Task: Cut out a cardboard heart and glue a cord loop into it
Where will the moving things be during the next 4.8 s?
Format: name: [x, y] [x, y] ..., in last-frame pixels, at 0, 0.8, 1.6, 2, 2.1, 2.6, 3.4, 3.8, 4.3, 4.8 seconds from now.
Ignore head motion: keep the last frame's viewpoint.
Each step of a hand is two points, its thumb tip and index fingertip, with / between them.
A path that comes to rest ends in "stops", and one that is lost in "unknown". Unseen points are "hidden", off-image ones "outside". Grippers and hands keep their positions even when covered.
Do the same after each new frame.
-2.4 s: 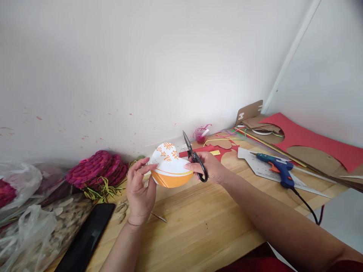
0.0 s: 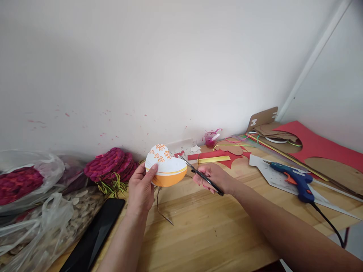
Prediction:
large cardboard heart: [164, 167] [167, 165] [188, 175] [192, 179] [195, 181] [208, 214] stops
black scissors: [200, 174] [202, 166] [204, 162] [204, 165] [206, 164] [206, 161] [205, 165] [204, 168] [229, 151] [204, 165]
thin cardboard offcut strip: [159, 208] [159, 209] [163, 216] [165, 218] [164, 217] [174, 174] [186, 200] [176, 222] [206, 186] [193, 193]
left hand: [158, 164]/[154, 159] [161, 166]/[156, 161] [170, 169]/[172, 171] [185, 184]/[178, 187] [177, 176]/[174, 183] [169, 175]/[172, 178] [190, 181]/[194, 169] [187, 180]/[191, 183] [141, 159]/[139, 175] [193, 178]/[198, 179]
right hand: [191, 181]/[202, 183] [191, 171]/[201, 177] [196, 174]/[199, 171] [199, 179]/[202, 173] [203, 182]/[205, 175] [199, 173]/[205, 169] [189, 180]/[196, 177] [195, 175]/[201, 180] [204, 162]/[213, 167] [191, 170]/[194, 170]

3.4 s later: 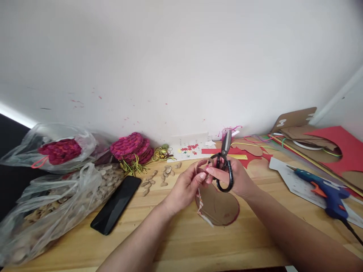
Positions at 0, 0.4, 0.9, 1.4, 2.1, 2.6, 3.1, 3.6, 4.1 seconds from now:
black scissors: [224, 159] [222, 161] [255, 148] [223, 159] [227, 160] [229, 157] [225, 169] [228, 170] [228, 170]
thin cardboard offcut strip: [200, 189] [189, 207] [223, 179] [207, 184] [201, 166] [212, 176] [195, 176] [196, 182] hidden
left hand: [207, 172]/[210, 162] [204, 171]/[205, 174] [162, 144]/[158, 158] [209, 170]/[212, 172] [201, 174]/[193, 153] [213, 180]/[211, 188] [191, 183]/[192, 196] [195, 180]/[195, 194] [198, 247]/[182, 268]
right hand: [205, 171]/[212, 170] [213, 167]/[216, 173] [225, 156]/[232, 162] [209, 162]/[210, 163] [212, 160]/[213, 163] [218, 156]/[216, 163] [226, 170]/[230, 171] [201, 184]/[197, 189] [221, 224]/[228, 233]

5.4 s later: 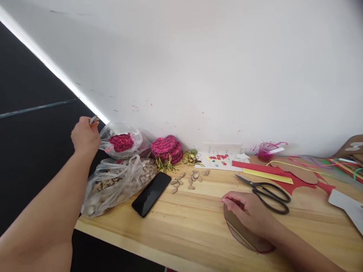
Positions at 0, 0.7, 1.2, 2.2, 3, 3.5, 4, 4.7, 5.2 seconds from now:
left hand: [98, 127]/[93, 129] [124, 125]/[111, 129] [133, 116]/[130, 122] [254, 231]/[250, 211] [253, 232]/[253, 210] [249, 221]/[249, 205] [246, 223]/[248, 206] [247, 225]/[249, 207] [248, 226]/[250, 209]
right hand: [225, 199]/[226, 209] [231, 190]/[229, 197] [245, 177]/[251, 190] [247, 182]/[252, 189] [272, 174]/[270, 172] [279, 177]/[280, 177] [278, 170]/[272, 171] [267, 174]/[270, 169] [269, 174]/[268, 174]

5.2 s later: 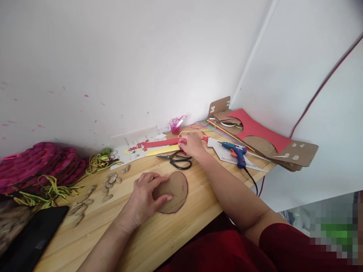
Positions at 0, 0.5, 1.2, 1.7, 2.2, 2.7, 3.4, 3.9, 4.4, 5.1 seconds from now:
red paper scrap: [190, 141] [190, 141] [190, 141] [190, 141] [190, 141] [190, 141] [188, 139] [188, 139] [189, 138] [192, 131]
small cardboard heart: [192, 133] [192, 133] [192, 133] [189, 133] [190, 122] [193, 120] hidden hidden hidden hidden
left hand: [170, 194]/[169, 179] [168, 190]/[168, 180] [165, 184]/[165, 179] [164, 183]/[165, 179] [163, 182]/[165, 180] [163, 182]/[165, 179] [164, 182]/[165, 179] [163, 183]/[165, 178] [163, 182]/[165, 178] [157, 178]/[160, 174]
right hand: [180, 143]/[180, 143] [183, 145]/[190, 141] [193, 140]/[194, 136] [199, 137]/[190, 132] [200, 131]/[199, 131] [195, 133]/[197, 129] [195, 138]/[199, 135] [189, 135]/[194, 128] [190, 141]/[193, 136] [192, 134]/[190, 131]

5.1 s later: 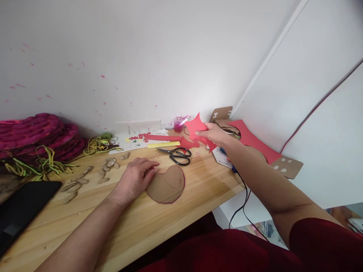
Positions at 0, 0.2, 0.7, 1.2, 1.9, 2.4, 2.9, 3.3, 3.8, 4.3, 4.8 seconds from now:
red paper scrap: [197, 130] [189, 143] [189, 151] stops
pink and yellow cord: hidden hidden [210, 125] [208, 125] [213, 113] [215, 103] [237, 102] [252, 101] [242, 115] [240, 129] [240, 129]
yellow, blue and purple cord: hidden hidden hidden [204, 128] [204, 128] [204, 128] [204, 128] [204, 128] [204, 128] [204, 124] [204, 120]
right hand: [195, 133]/[193, 130] [188, 145]/[186, 141] [202, 134]/[204, 137] [204, 126]/[206, 123] [215, 110]/[215, 109] [217, 103]/[216, 99] unknown

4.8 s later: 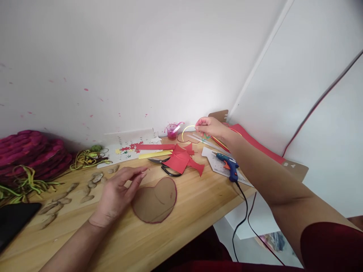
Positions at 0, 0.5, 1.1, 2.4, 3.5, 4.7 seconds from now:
yellow, blue and purple cord: [195, 126] [191, 139] [183, 142] [200, 139] [182, 44] [167, 139]
left hand: [144, 177]/[146, 173] [191, 143]/[188, 137] [178, 140]/[175, 147] [199, 136]/[196, 135] [167, 31]/[166, 28] [167, 124]/[160, 125]
right hand: [195, 129]/[196, 129] [192, 138]/[193, 138] [203, 146]/[204, 143] [208, 144]/[202, 141] [206, 144]/[206, 142] [171, 136]/[175, 140]

